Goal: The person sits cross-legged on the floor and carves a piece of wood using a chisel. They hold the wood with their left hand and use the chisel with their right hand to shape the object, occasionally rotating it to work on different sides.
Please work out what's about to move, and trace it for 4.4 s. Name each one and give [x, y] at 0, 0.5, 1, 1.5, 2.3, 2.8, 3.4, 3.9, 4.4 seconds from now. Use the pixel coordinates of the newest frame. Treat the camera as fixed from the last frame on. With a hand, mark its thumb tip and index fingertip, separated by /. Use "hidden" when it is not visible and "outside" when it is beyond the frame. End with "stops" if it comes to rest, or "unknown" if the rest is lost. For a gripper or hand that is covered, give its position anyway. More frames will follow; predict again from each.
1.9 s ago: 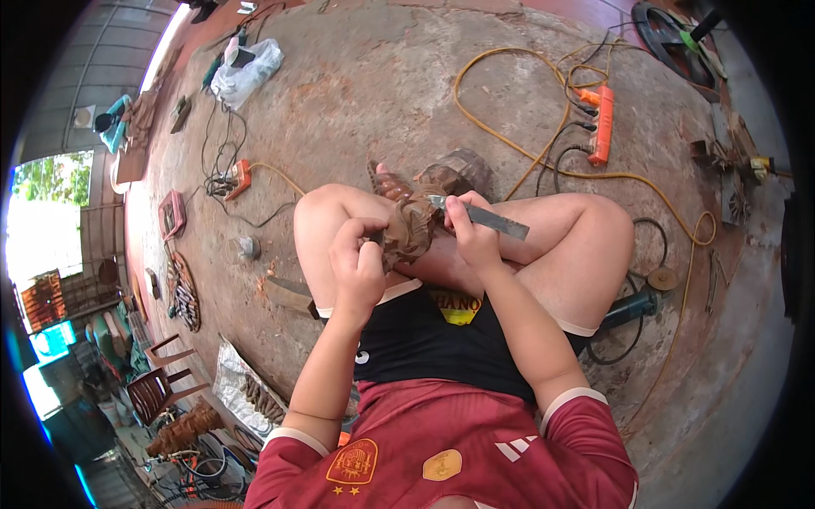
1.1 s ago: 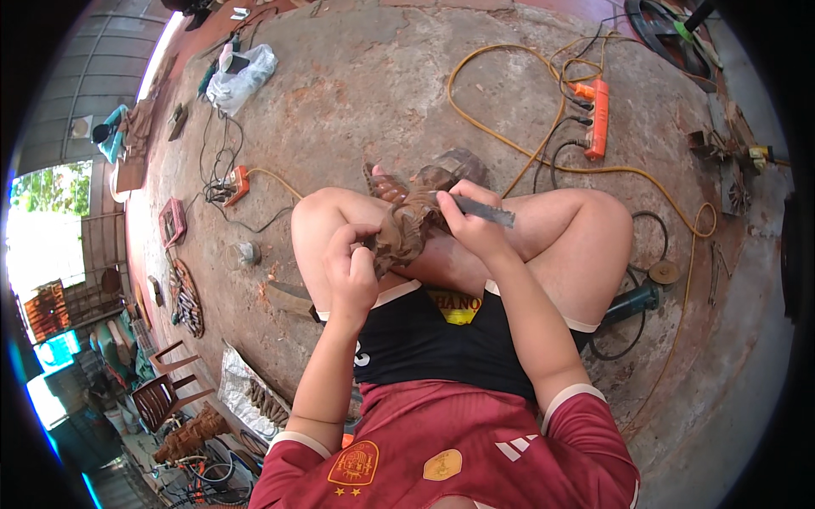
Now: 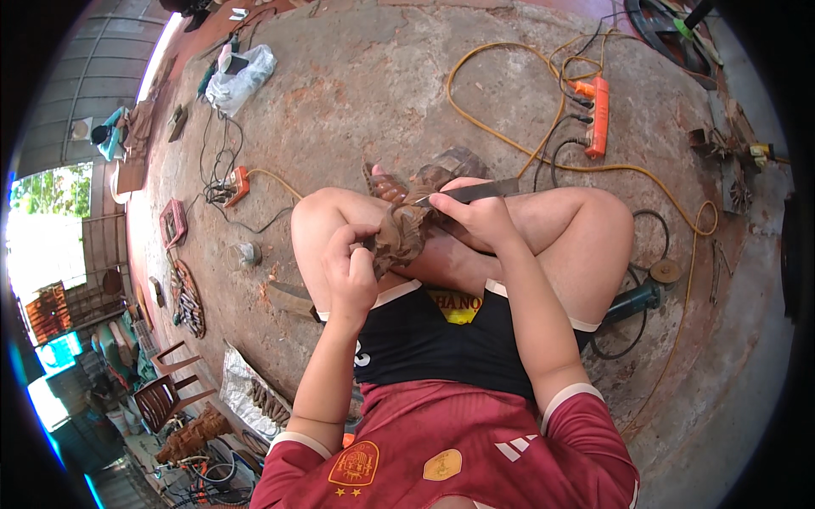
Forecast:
left hand: [361, 248]/[373, 230] [360, 249]/[374, 229] [359, 249]/[372, 231] [353, 246]/[367, 225] stops
right hand: [432, 199]/[440, 202] [442, 191]/[450, 193] [444, 198]/[449, 202] [446, 188]/[453, 194] [438, 202]/[447, 205] [452, 183]/[459, 186] [430, 183]/[436, 187] [434, 177]/[441, 177] [433, 180]/[438, 185]

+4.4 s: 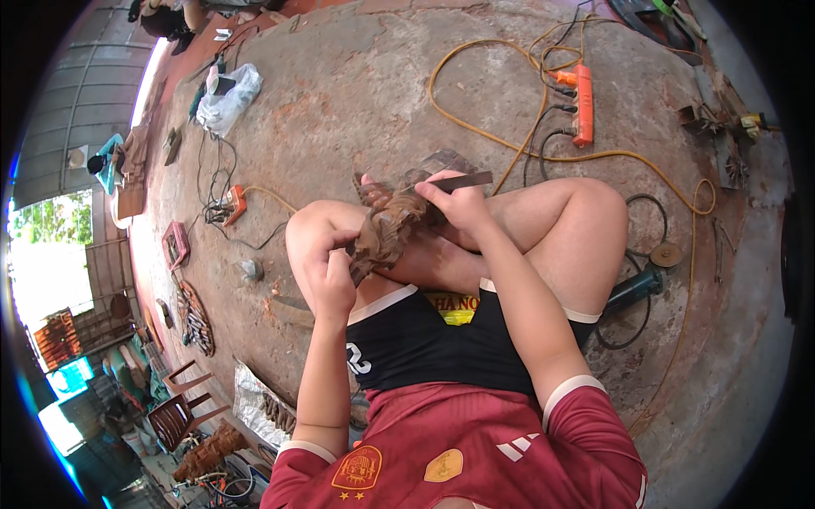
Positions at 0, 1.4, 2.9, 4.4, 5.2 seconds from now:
flat steel chisel: [452, 183] [448, 208] [446, 205] [445, 201] [443, 197]
left hand: [340, 256]/[354, 237] [322, 242]/[338, 226] stops

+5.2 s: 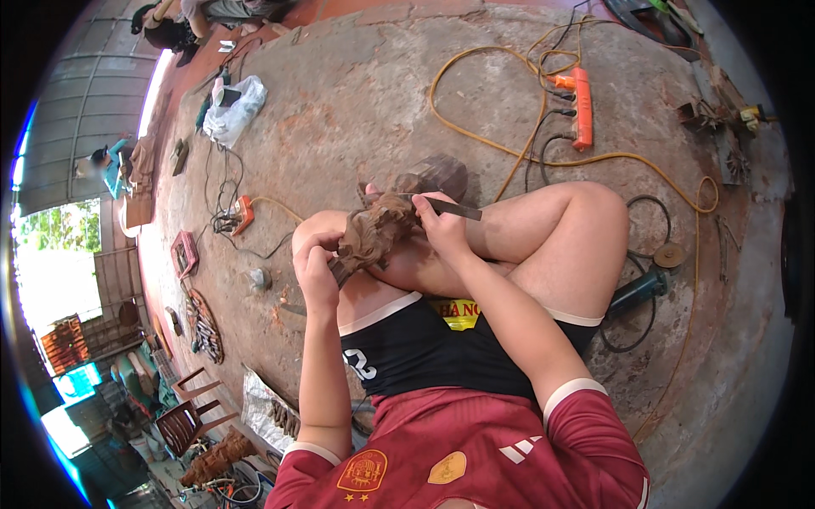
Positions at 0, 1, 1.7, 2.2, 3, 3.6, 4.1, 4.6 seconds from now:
flat steel chisel: [444, 206] [445, 203] [449, 205] [459, 185] [459, 187] [470, 181] [460, 188] [462, 188]
left hand: [323, 252]/[340, 236] [324, 253]/[340, 237] [324, 254]/[341, 238] [328, 253]/[343, 237] [342, 255]/[355, 238] [339, 257]/[352, 239] [326, 248]/[343, 232] [324, 229]/[343, 218]
right hand: [417, 198]/[416, 203] [417, 195]/[415, 202] [419, 197]/[419, 204] [434, 181]/[440, 186] [439, 182]/[446, 186] [443, 180]/[450, 184] [439, 195]/[449, 193] [442, 191]/[453, 192]

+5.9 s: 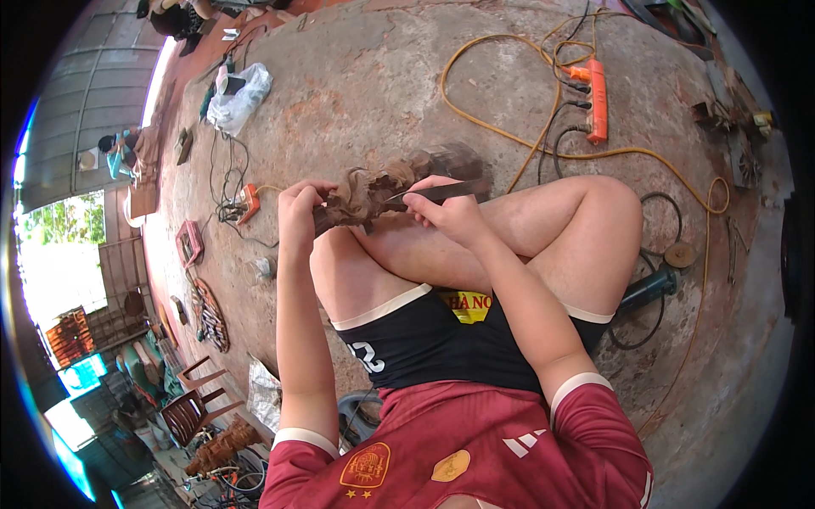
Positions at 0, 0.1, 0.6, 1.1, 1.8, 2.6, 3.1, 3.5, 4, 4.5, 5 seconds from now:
carved brown wooden sculpture: [392, 187] [392, 187] [396, 189] [400, 188] [398, 189] [398, 189] [402, 189] [463, 187] [476, 182] [452, 193] [434, 206]
flat steel chisel: [441, 192] [439, 193] [435, 191] [437, 190] [441, 190] [449, 184] [465, 188] [524, 174] [530, 162] [521, 167] [499, 182]
left hand: [315, 194]/[333, 187] [316, 197]/[335, 188] [319, 204]/[339, 192] [322, 198]/[341, 189] [320, 204]/[339, 193] [322, 198]/[341, 188] [354, 174]/[369, 170] [434, 161]/[435, 165] [447, 153]/[441, 156] [411, 186]/[417, 179] [393, 205]/[404, 192]
right hand: [406, 198]/[409, 197] [405, 199]/[407, 198] [410, 197]/[410, 199] [412, 199]/[413, 201] [410, 201]/[412, 204] [418, 186]/[417, 189] [431, 184]/[435, 182] [484, 169]/[489, 177] [497, 164]/[496, 162] [479, 174]/[479, 170] [462, 190]/[462, 186]

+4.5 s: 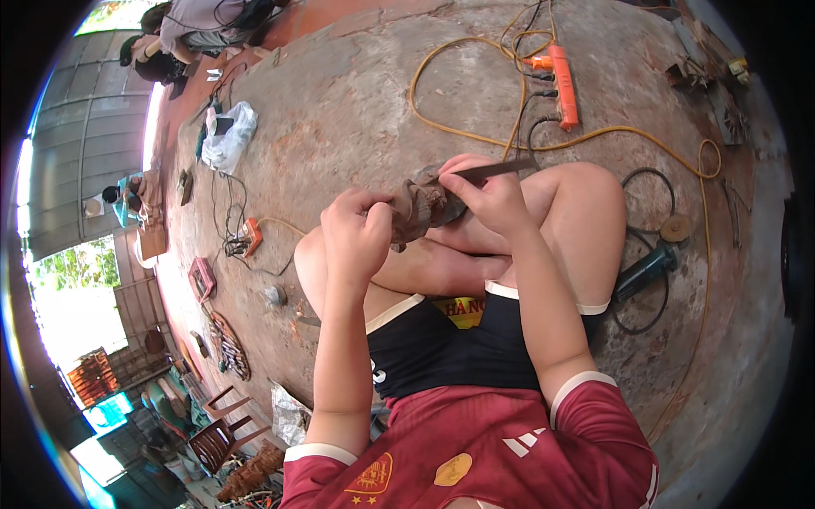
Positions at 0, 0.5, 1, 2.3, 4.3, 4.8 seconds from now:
carved brown wooden sculpture: [419, 207] [404, 222] [401, 225] [400, 222] [400, 229] [402, 236]
flat steel chisel: [484, 171] [464, 189] [455, 189] [444, 239] [440, 169] [435, 175]
left hand: [378, 207]/[386, 199] [365, 227]/[375, 213] [358, 237]/[370, 221] [356, 243]/[369, 223] [359, 254]/[370, 235] [355, 267]/[365, 247]
right hand: [444, 184]/[444, 181] [429, 203]/[429, 199] [420, 206]/[420, 203] [417, 229]/[423, 230] [413, 181]/[418, 193] [407, 189]/[408, 196]

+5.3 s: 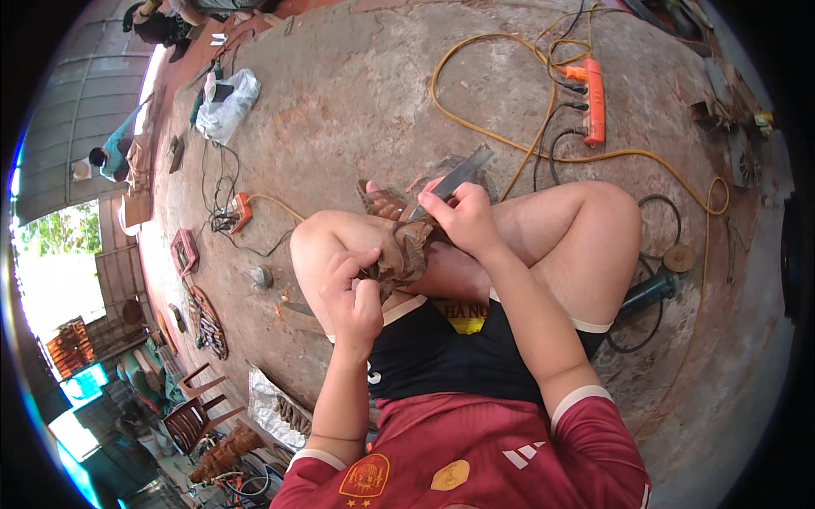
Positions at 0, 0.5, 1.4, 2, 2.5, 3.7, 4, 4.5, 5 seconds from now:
carved brown wooden sculpture: [413, 239] [407, 234] [401, 230] [401, 230] [402, 225] [396, 222] stops
flat steel chisel: [452, 179] [468, 173] [452, 196] [454, 195] [463, 188] [457, 210] [454, 210] stops
left hand: [364, 282]/[375, 256] [352, 280]/[364, 255] [338, 274]/[351, 252] [340, 274]/[354, 254] [336, 272]/[350, 251] [323, 265]/[340, 244] stops
right hand: [425, 195]/[426, 199] [436, 183]/[436, 187] [424, 198]/[429, 213] [429, 189]/[429, 204] [434, 189]/[432, 203] [432, 198]/[429, 207] [428, 199]/[425, 210] [430, 196]/[426, 208] [423, 198]/[421, 209]

